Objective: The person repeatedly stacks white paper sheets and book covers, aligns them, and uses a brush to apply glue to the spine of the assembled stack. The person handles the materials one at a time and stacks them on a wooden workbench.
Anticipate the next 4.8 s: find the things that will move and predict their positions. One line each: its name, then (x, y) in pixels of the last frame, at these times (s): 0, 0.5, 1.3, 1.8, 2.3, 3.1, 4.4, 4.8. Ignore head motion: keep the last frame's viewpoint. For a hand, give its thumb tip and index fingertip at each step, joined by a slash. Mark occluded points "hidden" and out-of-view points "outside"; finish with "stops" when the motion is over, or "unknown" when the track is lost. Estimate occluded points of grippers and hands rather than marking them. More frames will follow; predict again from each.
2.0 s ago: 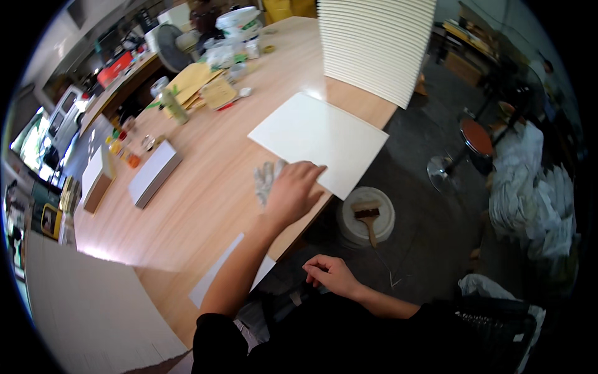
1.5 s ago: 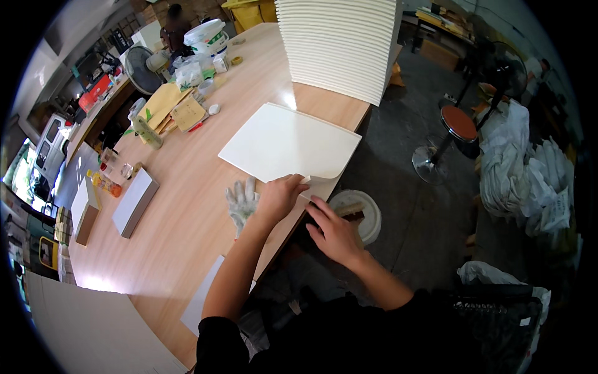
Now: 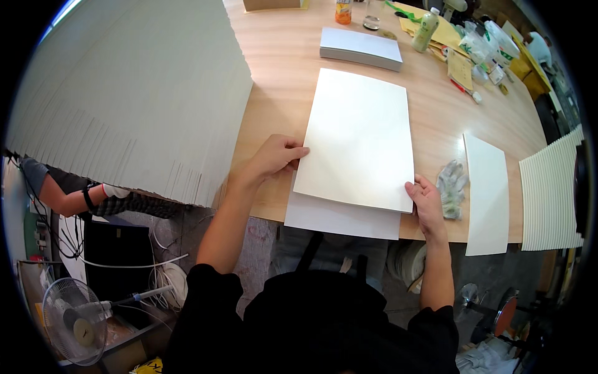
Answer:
white paper pad with brown spine flap: (359, 138) (354, 138) (357, 141) (360, 142) (361, 143) (353, 136) (353, 127) (359, 128)
grey work glove with red cuff: (452, 189) (452, 189) (452, 189) (452, 189) (452, 189) (452, 189) (319, 198) (441, 203)
left hand: (308, 149)/(306, 155) (285, 166)/(283, 159) (281, 205)/(286, 181) (304, 205)/(305, 171) (327, 224)/(345, 190) (319, 187)/(306, 178) (337, 178)/(387, 185) (332, 183)/(376, 178)
right hand: (407, 183)/(403, 175) (405, 184)/(403, 179) (402, 189)/(403, 182) (408, 186)/(405, 179) (394, 235)/(407, 201) (383, 187)/(393, 190) (279, 212)/(276, 198) (428, 206)/(427, 202)

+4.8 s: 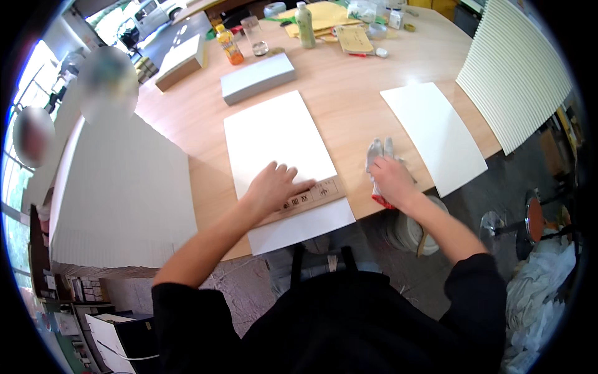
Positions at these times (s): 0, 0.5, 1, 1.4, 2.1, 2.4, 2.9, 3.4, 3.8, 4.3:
white paper pad with brown spine flap: (278, 150) (267, 140) (103, 101) (63, 186) (61, 175) stops
white paper pad with brown spine flap: (435, 133) (435, 133) (435, 133) (435, 133) (435, 133) (435, 133) (440, 134) (401, 134) (282, 147) (278, 159)
grey work glove with red cuff: (381, 168) (365, 180) hidden hidden (378, 161) stops
left hand: (281, 206)/(314, 182) (262, 177)/(260, 174) (49, 212)/(43, 203) (61, 255)/(55, 241) (51, 293)/(43, 280) (209, 185)/(205, 159) (426, 188)/(438, 178) (357, 125)/(362, 116) (227, 169)/(244, 167) (248, 191)/(249, 196)
right hand: (376, 177)/(373, 175) (346, 131)/(346, 138) (159, 81)/(150, 87) (70, 142)/(86, 147) (304, 136)/(304, 126) (391, 193)/(396, 182) (411, 229)/(411, 227) (434, 189)/(420, 182) (353, 163)/(342, 152) (343, 165)/(340, 161)

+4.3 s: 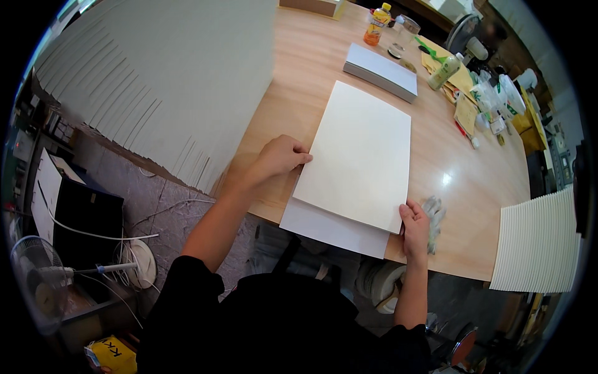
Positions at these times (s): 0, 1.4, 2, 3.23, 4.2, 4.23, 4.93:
grey work glove with red cuff: (432, 223) (432, 223) (432, 223) (432, 223) (432, 223) (432, 223) (419, 227)
left hand: (309, 157)/(305, 161) (280, 209)/(284, 184) (323, 240)/(346, 200) (306, 224)/(311, 190) (320, 197)/(311, 185) (321, 198)/(311, 185) (326, 195)/(379, 206)
right hand: (403, 205)/(399, 198) (393, 208)/(394, 201) (408, 229)/(410, 216) (371, 245)/(381, 222) (378, 212)/(387, 217) (378, 213)/(387, 217) (416, 225)/(419, 219)

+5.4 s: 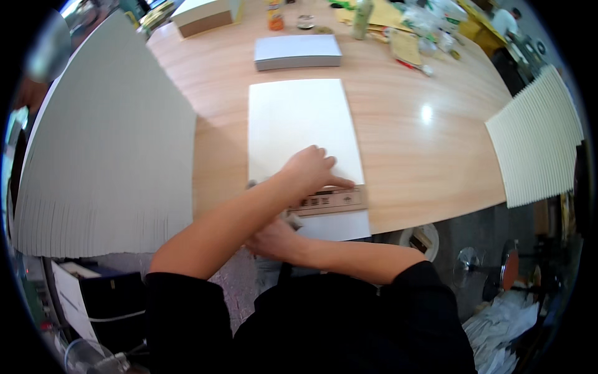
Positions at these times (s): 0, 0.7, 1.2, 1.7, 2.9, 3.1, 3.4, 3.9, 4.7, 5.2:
white paper pad with brown spine flap: (301, 138) (304, 136) (318, 93) (50, 103) hidden hidden hidden hidden hidden hidden
grey work glove with red cuff: (288, 221) (408, 176) (405, 171) stops
left hand: (300, 194)/(350, 184) (290, 213)/(302, 194) (298, 102)/(296, 98) unknown
right hand: (249, 240)/(248, 227) (394, 183)/(397, 175) (357, 122)/(340, 121) (81, 27)/(82, 38) (417, 275)/(411, 273) (423, 284)/(417, 282) (428, 299)/(424, 296) (450, 282)/(446, 280) (524, 203)/(520, 199) (524, 206)/(519, 203)

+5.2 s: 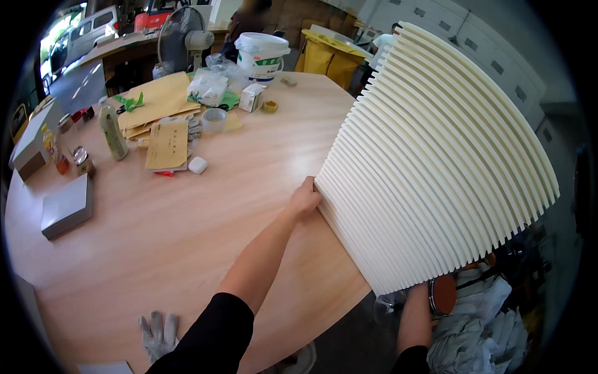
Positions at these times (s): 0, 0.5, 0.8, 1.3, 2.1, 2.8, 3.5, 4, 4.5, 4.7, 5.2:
tall staggered stack of white paper pads: (430, 168) (399, 183) (357, 181) (284, 181) (264, 288) (243, 247) (197, 262) stops
wide wooden glue brush: (283, 361) (283, 361) (283, 361) (283, 361) (283, 361) (283, 361) (278, 348) outside outside outside outside
round white bucket lid: (286, 358) (286, 358) (286, 358) (286, 358) (286, 358) (286, 358) (286, 358) (286, 358) (287, 357) (285, 353) (280, 344)
left hand: (316, 197)/(314, 183) (262, 214)/(262, 200) (210, 229)/(211, 215) (162, 237)/(165, 221) unknown
right hand: (428, 249)/(421, 245) (399, 277)/(392, 268) (368, 293)/(363, 278) (353, 319)/(343, 301) unknown

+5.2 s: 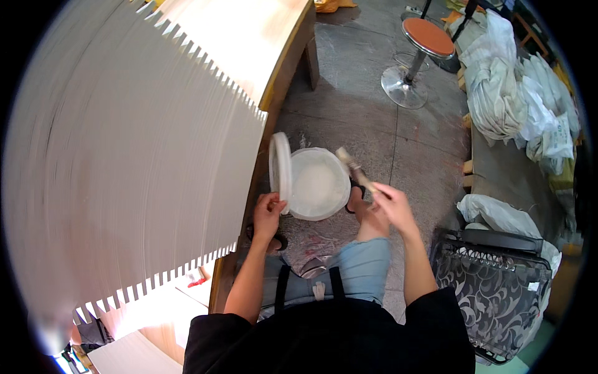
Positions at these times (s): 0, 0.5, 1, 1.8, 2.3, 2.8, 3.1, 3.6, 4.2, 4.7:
wide wooden glue brush: (359, 174) (316, 183) (323, 184) (324, 186) (325, 193) (348, 187) (360, 177) (86, 42) (123, 112) hidden
round white bucket lid: (281, 173) (275, 218) (275, 218) (275, 218) (272, 211) (295, 180) (310, 185) (308, 256) stops
left hand: (284, 204)/(280, 199) (275, 245)/(271, 241) (273, 241)/(271, 237) (275, 238)/(272, 234) (274, 233)/(272, 229) (306, 212)/(302, 206) (330, 228)/(327, 218) unknown
right hand: (374, 194)/(370, 185) (315, 194)/(315, 195) (333, 187)/(333, 182) (349, 193)/(341, 194) (336, 212)/(345, 209) (357, 211)/(358, 215) (370, 206)/(355, 207) (138, 5)/(162, 150) (157, 116)/(193, 158) unknown

